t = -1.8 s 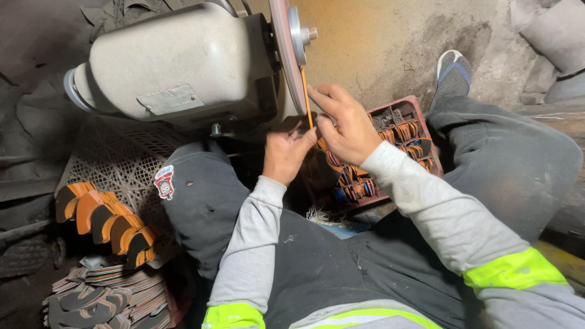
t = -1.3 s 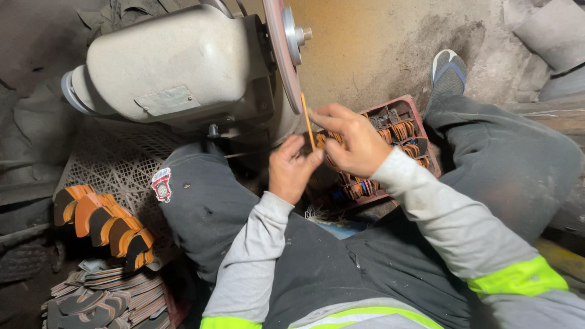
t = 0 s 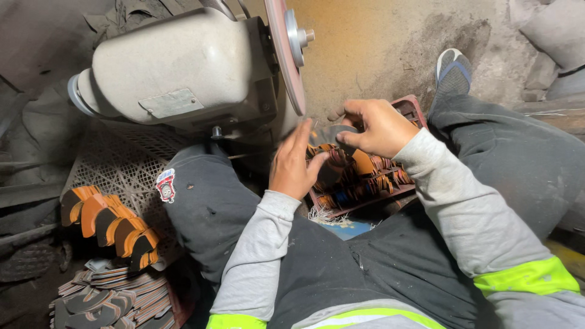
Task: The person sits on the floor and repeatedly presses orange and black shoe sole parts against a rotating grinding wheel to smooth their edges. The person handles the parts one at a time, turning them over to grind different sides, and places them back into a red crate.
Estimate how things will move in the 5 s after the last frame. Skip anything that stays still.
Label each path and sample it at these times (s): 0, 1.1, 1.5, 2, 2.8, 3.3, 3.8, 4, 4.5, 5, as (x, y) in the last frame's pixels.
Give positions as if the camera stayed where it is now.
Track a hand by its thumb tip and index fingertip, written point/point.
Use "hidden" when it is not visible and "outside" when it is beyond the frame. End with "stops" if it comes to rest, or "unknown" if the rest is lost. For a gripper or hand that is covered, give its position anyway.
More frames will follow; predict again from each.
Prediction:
black and orange sole piece: (333, 135) (318, 121) (305, 100) (314, 117) (340, 148) (356, 156) stops
black and orange sole piece: hidden hidden hidden hidden hidden (328, 175) (326, 168) (326, 165) (324, 158) (340, 138)
left hand: (325, 153)/(308, 121) (323, 147)/(325, 133) (313, 127)/(325, 121) (321, 144)/(326, 138) (327, 155)/(323, 126) (327, 165)/(318, 142) (323, 162)/(315, 141) (322, 163)/(314, 141) (317, 156)/(311, 136) (328, 155)/(342, 157)
right hand: (341, 136)/(339, 118) (335, 125)/(322, 112) (326, 113)/(307, 91) (334, 126)/(318, 108) (350, 143)/(348, 140) (367, 156)/(369, 152) (315, 186)/(322, 163) (321, 187)/(326, 166) (332, 152)/(333, 142) (352, 127)/(347, 120)

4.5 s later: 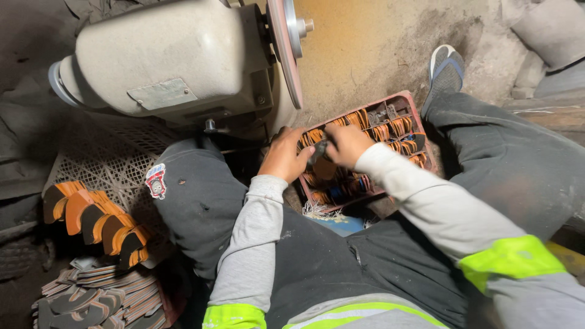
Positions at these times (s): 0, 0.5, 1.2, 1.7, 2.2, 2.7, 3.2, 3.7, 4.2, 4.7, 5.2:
black and orange sole piece: (318, 151) (335, 130) (320, 109) (322, 100) (299, 91) (304, 90) (305, 119) (299, 88) (319, 107) (298, 83) (320, 114)
left hand: (311, 149)/(304, 129) (323, 147)/(337, 150) (316, 136)/(320, 134) (325, 132)/(326, 121) (308, 126)/(310, 114) (309, 121)/(310, 109) (317, 146)/(319, 132) (308, 116)/(311, 108) (320, 142)/(310, 122) (308, 111)/(310, 103) (322, 148)/(313, 131)
right hand: (325, 145)/(327, 135) (347, 118)/(342, 111) (354, 97)/(363, 94) (332, 109)/(326, 87) (320, 112)/(302, 81) (321, 110)/(306, 75) (331, 133)/(306, 106) (320, 104)/(303, 70) (325, 110)/(321, 98) (320, 98)/(298, 68) (335, 126)/(316, 111)

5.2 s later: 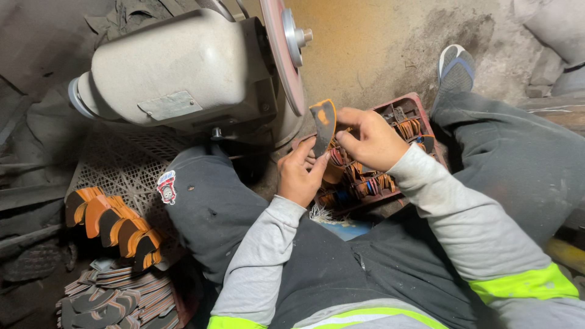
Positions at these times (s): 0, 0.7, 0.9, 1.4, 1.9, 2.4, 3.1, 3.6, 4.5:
black and orange sole piece: (324, 125) (318, 122) (334, 130) (323, 117) (303, 96) (310, 114) (346, 122) (355, 148) hidden
left hand: (327, 157)/(319, 139) (328, 153)/(329, 138) (346, 168)/(335, 156) (333, 142)/(325, 120) (313, 123)/(321, 112) (322, 137)/(318, 117) (336, 149)/(327, 141) (338, 159)/(332, 159) (314, 154)/(312, 140)
right hand: (339, 136)/(320, 122) (332, 153)/(316, 120) (342, 132)/(337, 114) (344, 92)/(327, 102) (326, 110)/(303, 87) (331, 124)/(311, 103) (355, 122)/(355, 121) (358, 163)/(371, 144) (318, 179)/(318, 159)

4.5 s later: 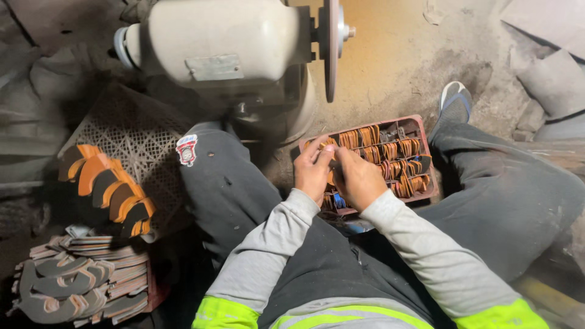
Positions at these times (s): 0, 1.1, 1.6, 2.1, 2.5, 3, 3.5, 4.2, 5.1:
stack of black and orange sole pieces: (329, 157) (324, 173) (274, 192) (237, 197) (147, 211) (151, 209) (151, 207) (152, 200) (152, 200)
curved orange sole piece: (332, 165) (332, 165) (332, 165) (332, 165) (332, 165) (332, 165) (332, 165) (338, 163) (347, 114)
left hand: (331, 148)/(330, 136) (317, 146)/(326, 148) (265, 207)/(259, 180) (237, 214)/(224, 192) (175, 187)/(170, 177) (177, 182)/(172, 172) (169, 175)/(158, 164) (338, 137)/(336, 134) (343, 145)/(338, 118)
right hand: (331, 170)/(336, 152) (329, 185)/(323, 156) (284, 196)/(278, 177) (260, 195)/(253, 178) (317, 185)/(317, 167) (320, 182)/(319, 169) (333, 167)/(337, 152) (329, 176)/(339, 152) (347, 134)/(354, 99)

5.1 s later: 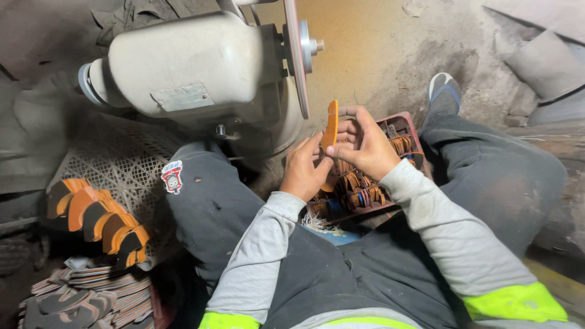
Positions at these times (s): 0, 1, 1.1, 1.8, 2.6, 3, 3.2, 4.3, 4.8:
curved orange sole piece: (331, 125) (326, 124) (323, 118) (330, 140) (332, 124) (314, 97) (316, 111) (322, 117) (312, 123)
left hand: (330, 159)/(322, 131) (332, 155)/(326, 134) (330, 147)/(327, 128) (336, 171)/(324, 152) (329, 147)/(326, 134) (316, 127)/(316, 121) (320, 142)/(322, 136) (325, 146)/(327, 141) (319, 149)/(321, 143)
right hand: (331, 151)/(334, 114) (341, 139)/(328, 113) (337, 134)/(324, 107) (333, 159)/(327, 140) (343, 121)/(334, 112) (331, 115)/(314, 89) (337, 133)/(318, 109) (341, 133)/(325, 114) (338, 137)/(318, 119)

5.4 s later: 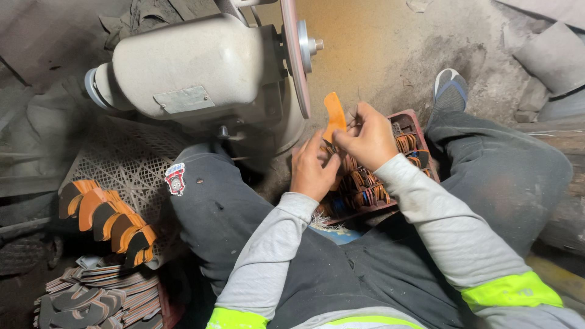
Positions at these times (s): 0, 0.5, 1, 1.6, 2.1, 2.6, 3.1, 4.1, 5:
curved orange sole piece: (335, 116) (312, 99) (318, 133) (313, 98) (330, 146) (355, 153) (363, 168) (363, 168) hidden
curved orange sole piece: (329, 177) (329, 177) (329, 177) (329, 177) (329, 177) (329, 177) (323, 173) (356, 139) (339, 126)
left hand: (335, 154)/(322, 129) (318, 130)/(319, 127) (325, 160)/(318, 143) (316, 130)/(317, 121) (337, 174)/(320, 162) (323, 163)/(313, 159) (324, 166)/(314, 165) (331, 160)/(341, 158) (327, 159)/(321, 142)
right hand: (335, 133)/(348, 125) (330, 127)/(315, 96) (345, 153)/(321, 129) (331, 121)/(316, 88) (338, 164)/(325, 149) (365, 153)/(363, 146) (322, 186)/(325, 170) (347, 141)/(342, 126) (337, 141)/(333, 125)

